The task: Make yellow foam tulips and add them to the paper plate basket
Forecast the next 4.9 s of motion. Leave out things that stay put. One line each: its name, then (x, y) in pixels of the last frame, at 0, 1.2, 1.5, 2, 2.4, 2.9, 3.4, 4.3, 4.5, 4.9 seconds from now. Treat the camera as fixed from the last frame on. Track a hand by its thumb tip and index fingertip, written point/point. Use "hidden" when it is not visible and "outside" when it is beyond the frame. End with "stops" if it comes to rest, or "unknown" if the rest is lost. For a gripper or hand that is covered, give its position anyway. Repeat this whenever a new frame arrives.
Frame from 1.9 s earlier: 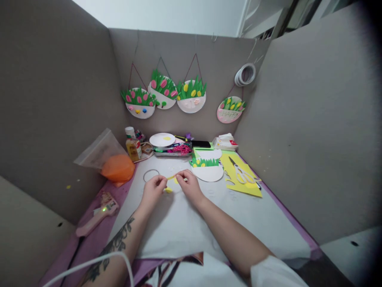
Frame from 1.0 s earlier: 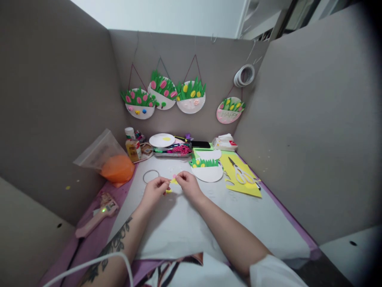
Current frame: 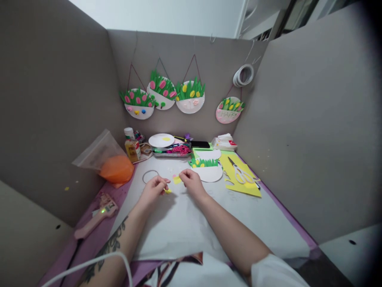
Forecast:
left hand: (167, 184)/(165, 186) (169, 183)/(171, 185) (170, 184)/(174, 186) (172, 187)/(175, 186) (173, 187)/(175, 187) (170, 185)/(173, 186) (169, 186)/(173, 187) (170, 185)/(173, 184) (168, 184)/(171, 181) (167, 184)/(172, 179)
right hand: (181, 174)/(182, 178) (177, 181)/(178, 183) (178, 180)/(179, 183) (179, 180)/(180, 182) (178, 180)/(179, 183) (176, 188)/(172, 180) (175, 190)/(176, 185) (177, 183)/(178, 184) (180, 180)/(179, 181) (176, 186)/(175, 187)

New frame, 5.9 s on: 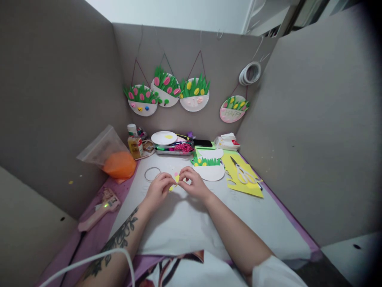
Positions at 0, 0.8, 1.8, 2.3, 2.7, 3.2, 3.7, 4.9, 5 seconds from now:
yellow foam petal piece: (171, 189) (171, 189) (174, 189) (175, 184) stops
left hand: (172, 183)/(177, 185) (170, 178)/(171, 181) (171, 188)/(172, 186) (173, 183)/(174, 180) (175, 183)/(177, 180) (175, 184)/(177, 180) (176, 183)/(177, 179) (177, 184)/(172, 174) (177, 184)/(172, 174)
right hand: (180, 182)/(179, 183) (178, 177)/(178, 178) (185, 174)/(185, 175) (181, 182)/(180, 183) stops

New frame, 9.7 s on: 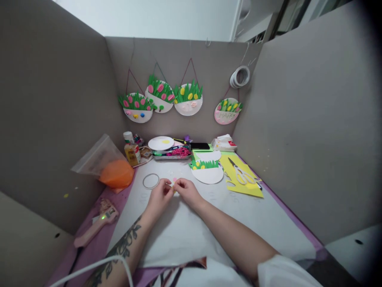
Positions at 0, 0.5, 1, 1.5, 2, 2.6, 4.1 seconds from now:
yellow foam petal piece: (173, 187) (172, 184) (172, 184) (172, 190) (172, 185) (172, 185) (171, 197)
thin tape roll ring: (151, 180) (151, 180) (151, 180) (151, 180) (151, 180) (151, 180) (167, 186)
left hand: (174, 189)/(171, 185) (170, 186)/(170, 185) (172, 185)/(172, 184) (170, 186)/(165, 182) (170, 187)/(168, 181) (170, 186)/(168, 180) (161, 181)/(160, 183)

